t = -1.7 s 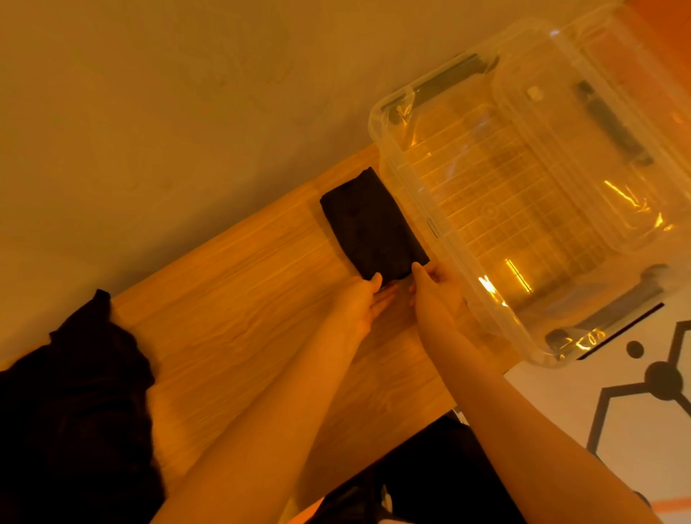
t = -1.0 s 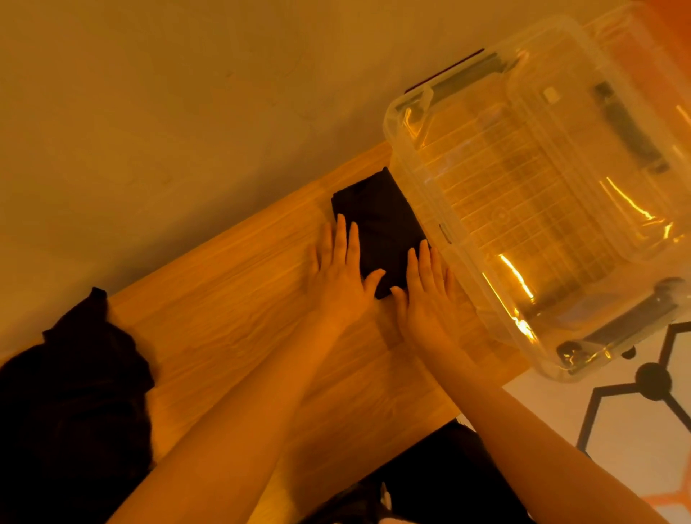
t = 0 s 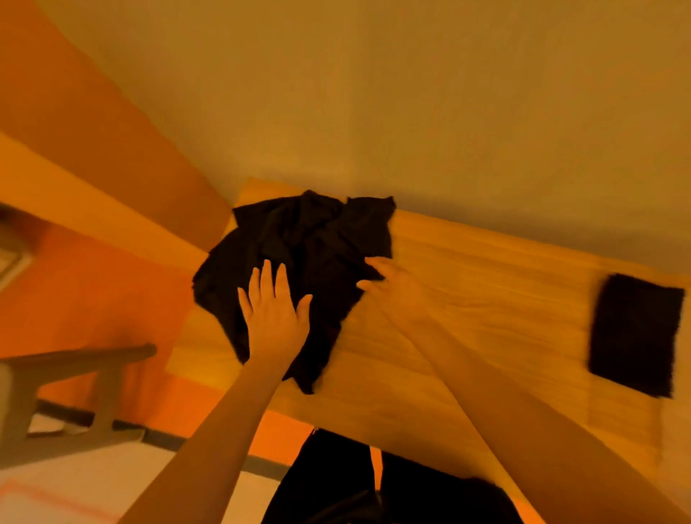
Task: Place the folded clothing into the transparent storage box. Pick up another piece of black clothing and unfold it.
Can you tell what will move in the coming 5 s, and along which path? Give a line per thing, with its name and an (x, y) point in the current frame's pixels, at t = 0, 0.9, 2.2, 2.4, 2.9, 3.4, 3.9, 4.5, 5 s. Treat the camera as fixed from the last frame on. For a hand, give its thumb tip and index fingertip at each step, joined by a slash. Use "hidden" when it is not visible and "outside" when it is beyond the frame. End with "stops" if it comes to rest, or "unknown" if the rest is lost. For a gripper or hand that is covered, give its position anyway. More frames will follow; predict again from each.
black sleeveless top: (318, 270) (314, 274) outside outside outside outside outside outside outside
left hand: (306, 293)/(279, 266) (270, 300)/(264, 284) unknown
right hand: (360, 279)/(367, 256) (374, 258)/(392, 249) unknown

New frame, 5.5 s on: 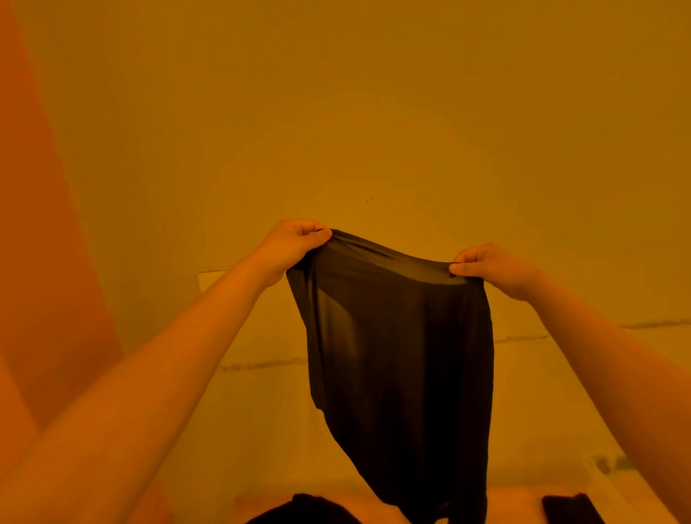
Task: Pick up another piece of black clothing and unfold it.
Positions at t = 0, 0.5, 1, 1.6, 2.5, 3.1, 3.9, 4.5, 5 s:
black sleeveless top: (402, 373) (397, 390) (378, 395) (376, 373) (358, 387) (426, 409) (399, 394) (407, 396) (386, 378)
left hand: (330, 231)/(334, 239) (358, 269)/(358, 255) (384, 257)/(390, 272) (315, 250)/(323, 258) (288, 262)/(295, 270) (416, 352)/(393, 350) (377, 257)/(378, 260) (370, 286)/(369, 274) (323, 231)/(330, 232)
right hand: (447, 268)/(451, 277) (403, 260)/(406, 267) (391, 327)/(384, 310) (404, 285)/(398, 295) (410, 319)/(411, 336) (394, 282)/(393, 290) (383, 308)/(387, 289) (375, 269)/(377, 281) (427, 290)/(409, 296)

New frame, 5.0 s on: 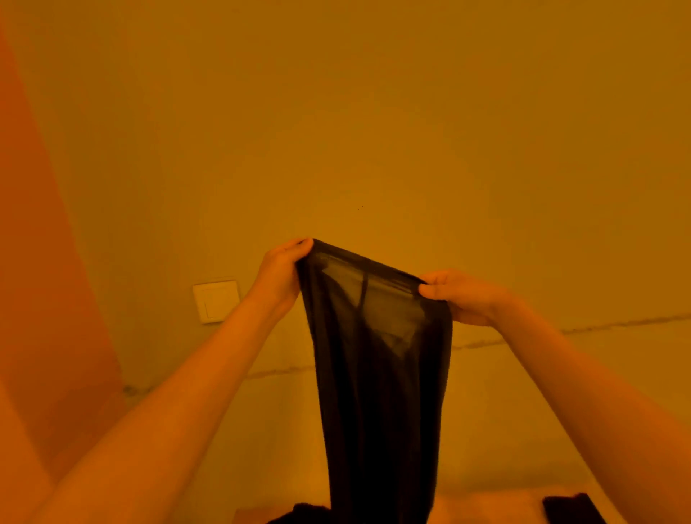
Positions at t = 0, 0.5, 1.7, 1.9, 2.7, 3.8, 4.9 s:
black sleeveless top: (378, 384) (359, 374) (365, 359) (383, 369) (411, 408) (350, 376) (333, 388)
left hand: (313, 241)/(319, 242) (246, 225)/(257, 232) (239, 270)/(245, 268) (265, 291)/(269, 279) (356, 303)/(348, 311) (280, 232)/(286, 240) (256, 252)/(256, 258)
right hand: (414, 296)/(398, 301) (493, 278)/(459, 271) (461, 235)/(466, 242) (444, 224)/(448, 232) (464, 260)/(470, 269) (494, 282)/(482, 282) (406, 297)/(384, 306)

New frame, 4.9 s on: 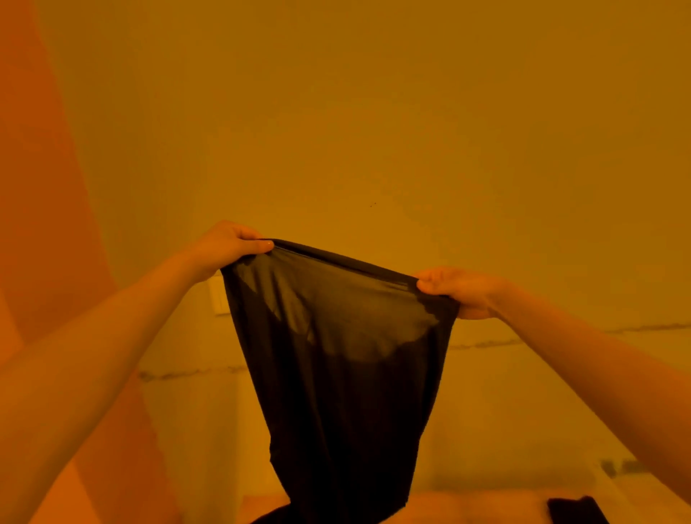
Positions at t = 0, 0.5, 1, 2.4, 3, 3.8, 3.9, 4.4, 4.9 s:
black sleeveless top: (343, 378) (364, 400) (388, 366) (389, 388) (396, 374) (390, 379) (393, 375) (402, 367) (444, 391)
left hand: (272, 245)/(271, 251) (252, 296)/(238, 299) (249, 259)/(240, 272) (259, 263)/(258, 272) (247, 256)/(229, 268) (264, 252)/(260, 253) (265, 248)/(263, 246) (284, 242)/(283, 239) (309, 294)/(311, 295)
right hand: (417, 292)/(395, 301) (487, 300)/(495, 299) (532, 228)/(513, 238) (515, 246)/(532, 258) (528, 236)/(539, 244) (523, 254)/(529, 251) (523, 245)/(523, 237) (538, 252)/(544, 250) (578, 283)/(572, 285)

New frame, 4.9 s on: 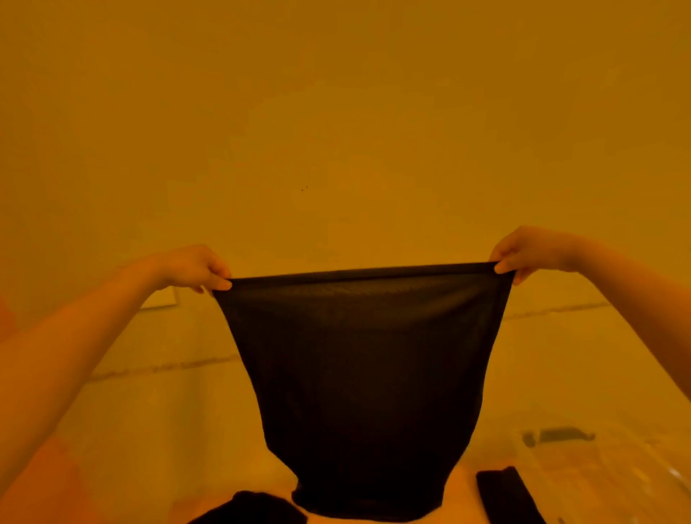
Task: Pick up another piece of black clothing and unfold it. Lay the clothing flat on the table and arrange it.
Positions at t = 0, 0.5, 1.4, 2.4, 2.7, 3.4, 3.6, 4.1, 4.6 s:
black sleeveless top: (367, 384) (389, 333) outside outside outside outside outside outside outside
left hand: (226, 286)/(228, 288) (266, 239)/(266, 236) outside outside outside outside (280, 503)/(285, 499) outside outside
right hand: (499, 270)/(493, 271) (478, 224)/(474, 226) (592, 519)/outside outside outside outside (486, 469)/(483, 472) outside outside

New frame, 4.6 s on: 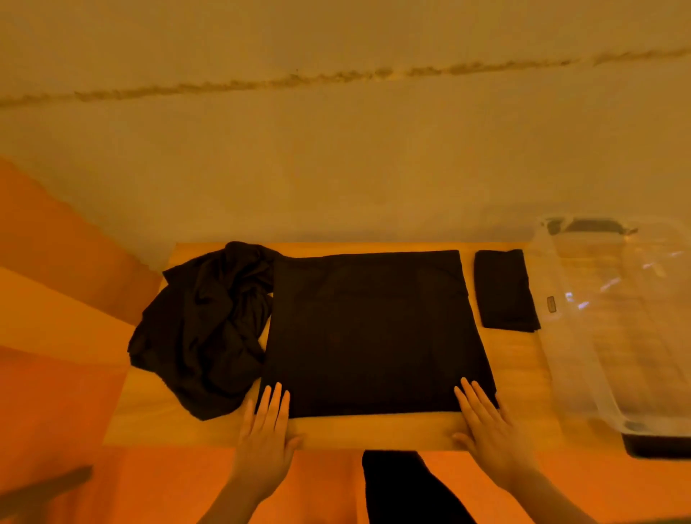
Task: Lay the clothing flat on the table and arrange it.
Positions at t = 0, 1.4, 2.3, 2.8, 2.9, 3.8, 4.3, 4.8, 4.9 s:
black sleeveless top: (375, 335) (393, 246) (362, 418) (372, 370) (376, 351) (377, 320) (378, 337) (382, 356) (383, 361)
left hand: (295, 421)/(277, 402) (160, 154)/(184, 161) (150, 328)/(168, 333) (259, 280)/(263, 284) (269, 266)/(272, 271) (333, 435)/(327, 391) (328, 446)/(312, 406) (277, 480)/(305, 425) (267, 486)/(303, 436)
right hand: (454, 419)/(459, 380) (631, 170)/(615, 177) (649, 343)/(629, 345) (485, 270)/(477, 274) (470, 256)/(466, 262) (439, 396)/(439, 361) (442, 428)/(452, 397) (445, 446)/(449, 410) (461, 453)/(453, 420)

